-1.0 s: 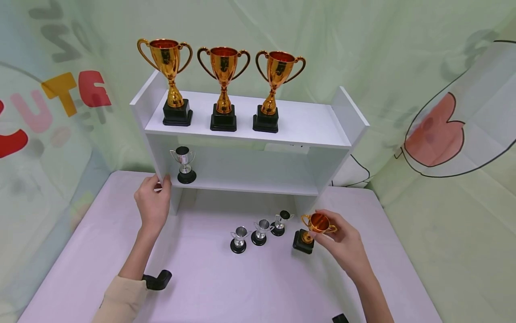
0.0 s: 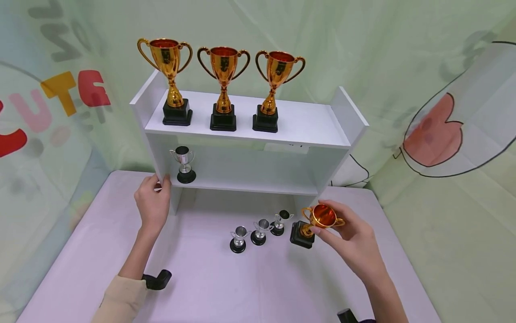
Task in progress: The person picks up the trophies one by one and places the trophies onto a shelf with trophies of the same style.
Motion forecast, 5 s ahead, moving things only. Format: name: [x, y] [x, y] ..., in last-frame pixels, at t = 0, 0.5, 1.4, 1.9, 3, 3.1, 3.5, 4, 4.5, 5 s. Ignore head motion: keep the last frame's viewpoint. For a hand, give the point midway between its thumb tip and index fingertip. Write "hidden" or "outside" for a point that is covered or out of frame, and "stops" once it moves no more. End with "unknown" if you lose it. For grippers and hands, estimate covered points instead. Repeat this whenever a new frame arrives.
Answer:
gold trophy with black base: [312, 226] [314, 216] [312, 191] [314, 171] [324, 112] [324, 109] [325, 102] stops
right hand: [329, 216] [331, 204] [329, 177] [331, 154] [345, 87] [345, 84] [343, 76] [340, 73] [337, 75] [351, 83]

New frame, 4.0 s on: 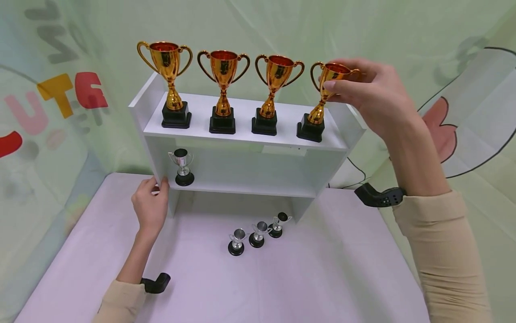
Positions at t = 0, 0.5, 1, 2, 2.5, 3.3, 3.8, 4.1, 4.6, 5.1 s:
right hand: [338, 77] [335, 79] [349, 87] [395, 122] [358, 184] [312, 219] [290, 224] [283, 226] [275, 227] [272, 227]

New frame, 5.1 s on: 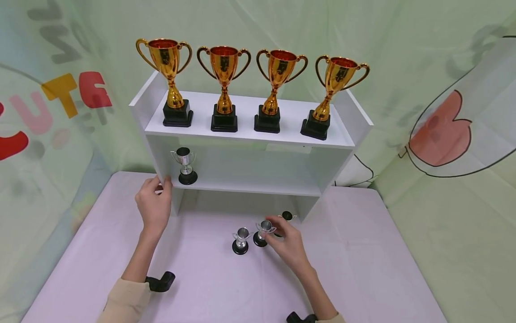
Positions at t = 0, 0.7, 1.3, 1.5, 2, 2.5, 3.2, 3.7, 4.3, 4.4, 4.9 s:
small silver trophy: [263, 232] [263, 232] [267, 235] [270, 236] [271, 233] [263, 218] [244, 197] [236, 185] [222, 171] [221, 171] [219, 167]
right hand: [276, 227] [276, 227] [280, 230] [282, 231] [285, 227] [276, 212] [256, 189] [247, 175] [231, 160] stops

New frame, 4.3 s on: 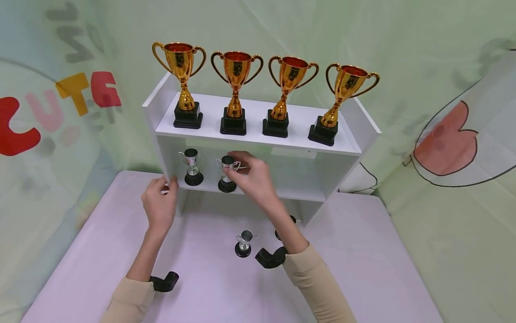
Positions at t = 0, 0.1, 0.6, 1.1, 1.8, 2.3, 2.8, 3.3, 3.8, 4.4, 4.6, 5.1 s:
right hand: [238, 162] [237, 161] [237, 159] [243, 161] [257, 186] [257, 211] [257, 228] [255, 235] [255, 237] [255, 238] [255, 239] [256, 233]

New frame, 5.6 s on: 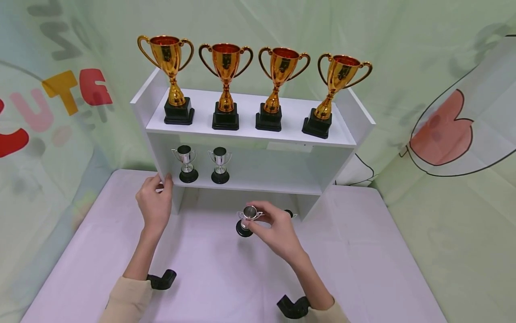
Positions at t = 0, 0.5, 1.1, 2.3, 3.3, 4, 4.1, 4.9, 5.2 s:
small silver trophy: [248, 221] [250, 213] [252, 196] [252, 170] stops
right hand: [257, 215] [260, 207] [263, 190] [262, 161] [267, 157] [278, 164] [279, 166] [286, 181] [289, 188]

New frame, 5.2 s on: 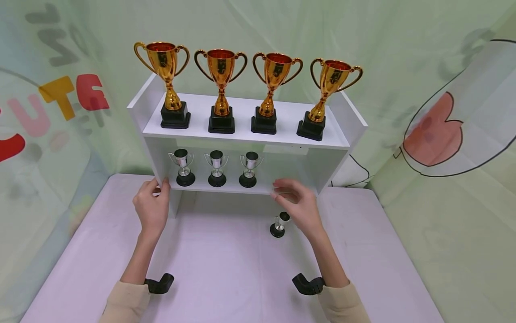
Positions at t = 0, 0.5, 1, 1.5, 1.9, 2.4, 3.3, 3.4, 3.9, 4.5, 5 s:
right hand: [285, 189] [289, 203] [292, 212] [299, 215] [301, 214] [298, 215] [293, 218] [293, 219] [293, 221] [295, 222] [297, 216]

